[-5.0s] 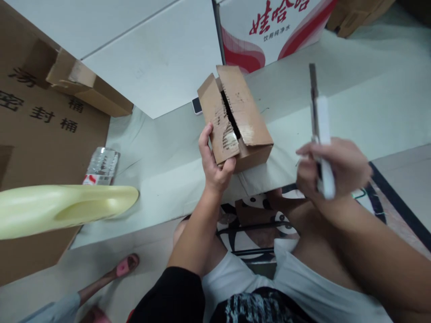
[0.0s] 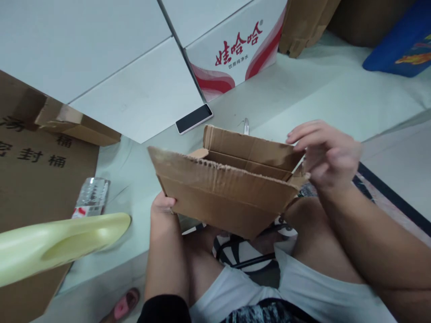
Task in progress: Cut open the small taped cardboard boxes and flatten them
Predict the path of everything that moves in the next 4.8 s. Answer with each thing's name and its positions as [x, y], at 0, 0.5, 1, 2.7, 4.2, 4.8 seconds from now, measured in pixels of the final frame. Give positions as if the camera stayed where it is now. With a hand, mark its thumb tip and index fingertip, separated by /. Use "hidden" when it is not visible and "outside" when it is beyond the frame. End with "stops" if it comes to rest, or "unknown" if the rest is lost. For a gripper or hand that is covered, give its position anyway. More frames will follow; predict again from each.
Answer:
small brown cardboard box: [226, 184] [275, 229] [223, 173] outside [320, 7] [320, 7]
right hand: [329, 147]/[294, 154] [293, 191]/[259, 206] [349, 103]/[316, 109] [312, 17]/[327, 2] [276, 159]/[271, 144] [275, 160]/[269, 146]

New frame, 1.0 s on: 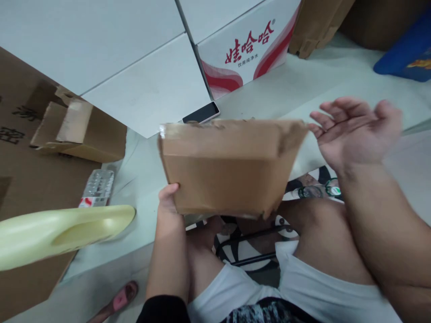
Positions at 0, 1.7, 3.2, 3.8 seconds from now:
small brown cardboard box: [229, 169] outside [333, 7] [333, 7]
left hand: [180, 182]/[192, 170] [178, 151]/[190, 152] [180, 209]/[176, 193] [179, 211]/[177, 195]
right hand: [361, 102]/[326, 107] [325, 16]/[342, 1] [281, 158]/[277, 143] [280, 159]/[275, 145]

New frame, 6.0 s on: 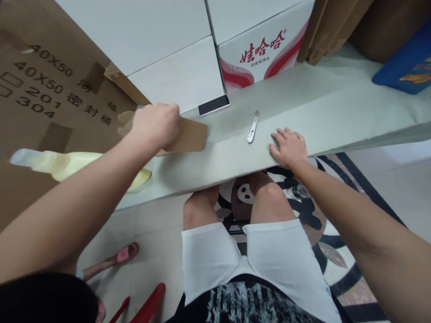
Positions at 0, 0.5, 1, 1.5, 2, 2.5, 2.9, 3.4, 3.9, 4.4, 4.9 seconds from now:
small taped cardboard box: [176, 135] [200, 133] [204, 138] [201, 140] [191, 144] [198, 133] [199, 134] [204, 145] [214, 148] [198, 164] [209, 153]
left hand: [174, 123]/[172, 121] [164, 102]/[158, 94] [179, 109]/[170, 106] [175, 112]/[172, 113] [178, 115]/[176, 114] [169, 112]/[169, 116] [162, 122]/[165, 117] [171, 131]/[177, 120] [190, 138]/[198, 130] [174, 168]/[174, 156] [192, 169]/[203, 163]
right hand: [270, 144]/[271, 135] [270, 143]/[270, 135] [273, 144]/[272, 138] [231, 137]/[228, 142] [210, 139]/[219, 149] [232, 132]/[230, 118] [228, 138]/[228, 114] [243, 168]/[239, 151] [245, 177]/[251, 149] unknown

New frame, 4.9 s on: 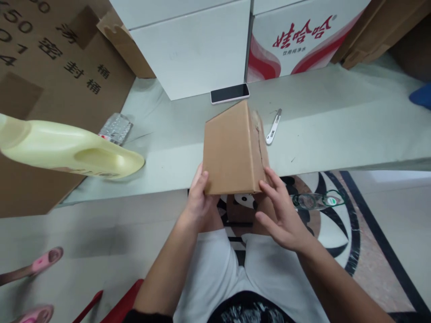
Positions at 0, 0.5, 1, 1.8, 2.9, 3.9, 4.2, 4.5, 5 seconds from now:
white utility knife: [273, 127] [273, 127] [273, 127] [291, 88] [256, 144] [242, 137] [241, 138] stops
small taped cardboard box: [234, 151] [237, 152] [243, 148] [242, 148] [232, 148] stops
left hand: [205, 168]/[216, 160] [227, 166]/[225, 147] [244, 164]/[252, 152] [247, 162]/[254, 152] [241, 162]/[246, 160] [240, 159]/[247, 155] [236, 162]/[248, 154] [235, 162]/[246, 155] [234, 163]/[245, 159]
right hand: [256, 213]/[258, 180] [257, 205]/[247, 188] [265, 148]/[269, 132] [268, 133]/[264, 93] [236, 138]/[239, 134] [235, 142]/[233, 129] [234, 143]/[231, 129] [234, 144]/[232, 130] [236, 146]/[233, 132]

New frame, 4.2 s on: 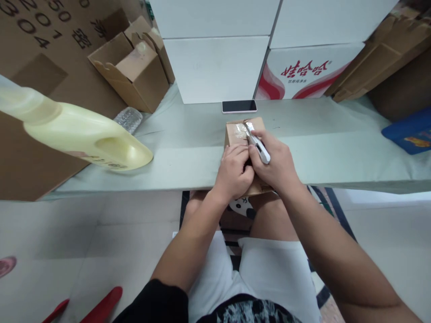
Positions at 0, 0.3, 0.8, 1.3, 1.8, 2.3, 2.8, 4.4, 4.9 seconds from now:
white utility knife: [257, 144] [257, 145] [259, 147] [260, 150] [262, 150] [261, 150] [262, 151] [292, 156] [292, 156]
small taped cardboard box: [246, 153] [247, 153] [246, 152] [248, 151] [250, 151] [250, 150] [249, 150] [248, 160] [249, 169]
left hand: [249, 165]/[260, 159] [249, 165]/[259, 160] [248, 165]/[258, 163] [248, 166]/[258, 163] [250, 165]/[259, 164] [249, 165]/[260, 164] [249, 164]/[258, 163] [215, 173]/[216, 162] [226, 209]/[222, 190]
right hand: [251, 148]/[248, 136] [251, 149]/[248, 137] [252, 151]/[249, 139] [253, 154]/[250, 141] [254, 156]/[250, 145] [254, 156]/[251, 144] [255, 156]/[252, 144] [262, 198]/[262, 177] unknown

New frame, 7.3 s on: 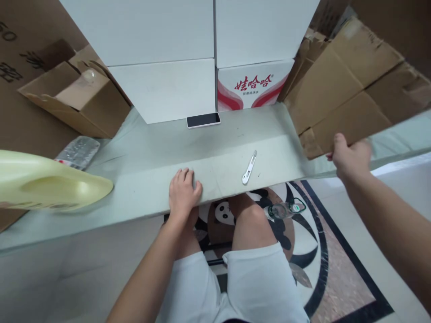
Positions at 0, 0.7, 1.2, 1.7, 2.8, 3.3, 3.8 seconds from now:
small taped cardboard box: [350, 90] [325, 74] [310, 65] [309, 77] stops
small open-topped cardboard box: [79, 100] [79, 100] [79, 100] [79, 100] [99, 102] [171, 127] [190, 145]
left hand: [196, 181]/[193, 172] [195, 182]/[192, 173] [195, 183]/[192, 174] [195, 182]/[192, 173] [91, 100]/[85, 107] [180, 76]/[174, 47] [158, 131]/[163, 126]

